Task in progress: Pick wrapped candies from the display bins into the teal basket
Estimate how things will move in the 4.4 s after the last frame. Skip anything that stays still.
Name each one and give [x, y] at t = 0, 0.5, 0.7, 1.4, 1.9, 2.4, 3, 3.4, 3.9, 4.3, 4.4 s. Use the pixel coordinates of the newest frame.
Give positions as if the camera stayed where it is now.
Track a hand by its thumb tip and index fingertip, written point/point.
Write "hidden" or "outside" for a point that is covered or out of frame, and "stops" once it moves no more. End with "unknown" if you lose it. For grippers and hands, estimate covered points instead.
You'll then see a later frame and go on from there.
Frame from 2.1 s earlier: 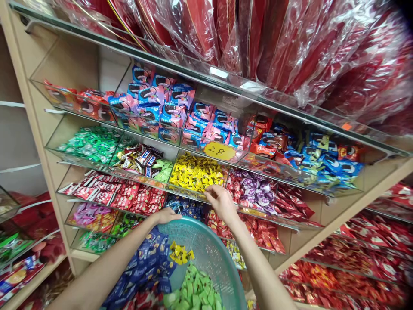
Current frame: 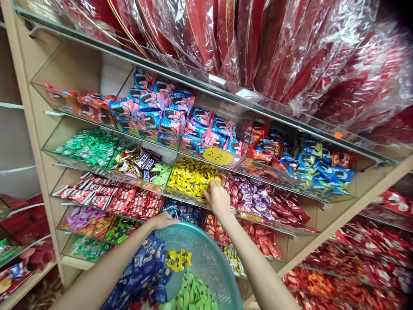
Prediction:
teal plastic basket: [177, 279] [176, 281] [176, 286] [166, 289] [166, 290] [167, 292] [168, 292] [169, 287] [173, 288] stops
yellow wrapped candy: hidden [210, 184] [210, 183] [179, 259] [181, 247] hidden hidden hidden hidden hidden hidden
yellow wrapped candy: hidden hidden hidden hidden hidden hidden hidden hidden [207, 194] [214, 192] [216, 190]
right hand: [206, 190]/[209, 187] [211, 185]/[211, 186] [211, 185]/[208, 185] [178, 259]/[179, 260] [184, 243]/[184, 247] [177, 264]/[176, 267] [169, 276]/[163, 269] [176, 264]/[174, 259] [208, 191]/[214, 195] [215, 192]/[214, 196] [216, 191]/[215, 195]

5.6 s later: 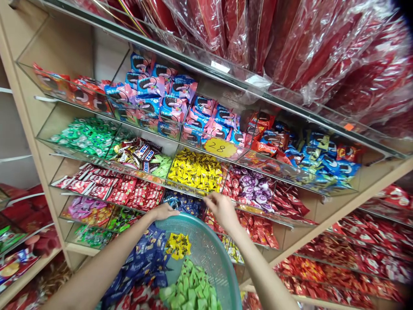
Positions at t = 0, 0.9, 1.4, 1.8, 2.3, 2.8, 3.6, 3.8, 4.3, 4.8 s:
yellow wrapped candy: hidden [219, 185] [185, 230] [186, 235] hidden hidden hidden hidden hidden hidden
yellow wrapped candy: hidden hidden hidden hidden hidden [211, 178] [192, 244] [190, 248] hidden hidden
right hand: [206, 199]/[206, 203] [220, 186]/[220, 192] [190, 226]/[190, 231] [189, 230]/[190, 232] [210, 187]/[209, 185] [209, 185]/[210, 183] [195, 246]/[193, 242] [195, 250]/[192, 248] [207, 209]/[207, 209] [219, 185]/[221, 188]

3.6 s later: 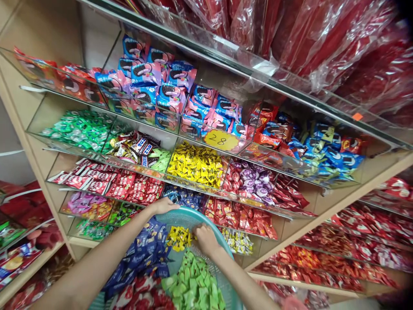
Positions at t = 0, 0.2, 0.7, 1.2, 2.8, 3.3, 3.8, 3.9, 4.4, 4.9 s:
teal plastic basket: [170, 269] [170, 269] [174, 266] [174, 268] [176, 219] [176, 223] [177, 224] [176, 226] [175, 231] [178, 236]
right hand: [195, 239]/[194, 235] [196, 242]/[193, 240] [207, 202]/[208, 203] [219, 179]/[221, 181] unknown

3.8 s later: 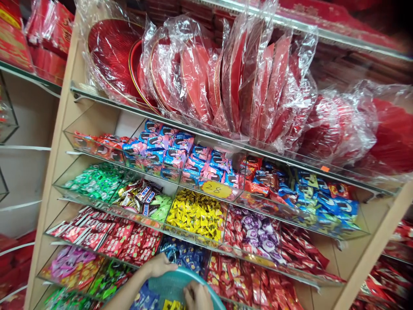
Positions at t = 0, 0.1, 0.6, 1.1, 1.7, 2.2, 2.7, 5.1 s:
teal plastic basket: [174, 294] [173, 298] [171, 307] outside outside outside outside outside
yellow wrapped candy: hidden hidden hidden hidden [202, 222] [184, 285] [176, 306] hidden
right hand: [188, 289]/[186, 295] [189, 289]/[186, 295] [185, 294]/[183, 302] [199, 241]/[196, 239] [201, 220]/[209, 222] [187, 290]/[192, 284] outside/[180, 300] [198, 216]/[193, 211]

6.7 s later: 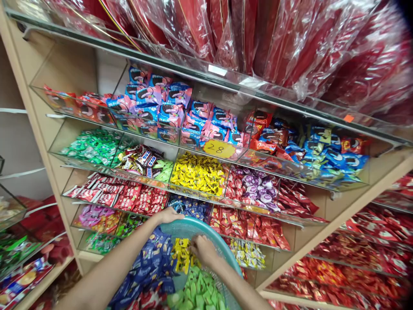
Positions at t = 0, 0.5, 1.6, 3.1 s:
teal plastic basket: [178, 276] [184, 265] [177, 282] [180, 280]
yellow wrapped candy: hidden [209, 174] [191, 240] hidden
right hand: [193, 246]/[192, 247] [205, 176]/[208, 177] [193, 241]/[194, 246] [199, 181]/[197, 183]

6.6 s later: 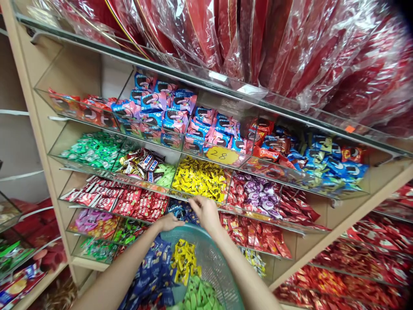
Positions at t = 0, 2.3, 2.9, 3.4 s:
yellow wrapped candy: hidden hidden [182, 180] [195, 177]
right hand: [191, 200]/[191, 206] [194, 218]/[195, 227] [180, 181]/[181, 183] [195, 179]/[191, 180]

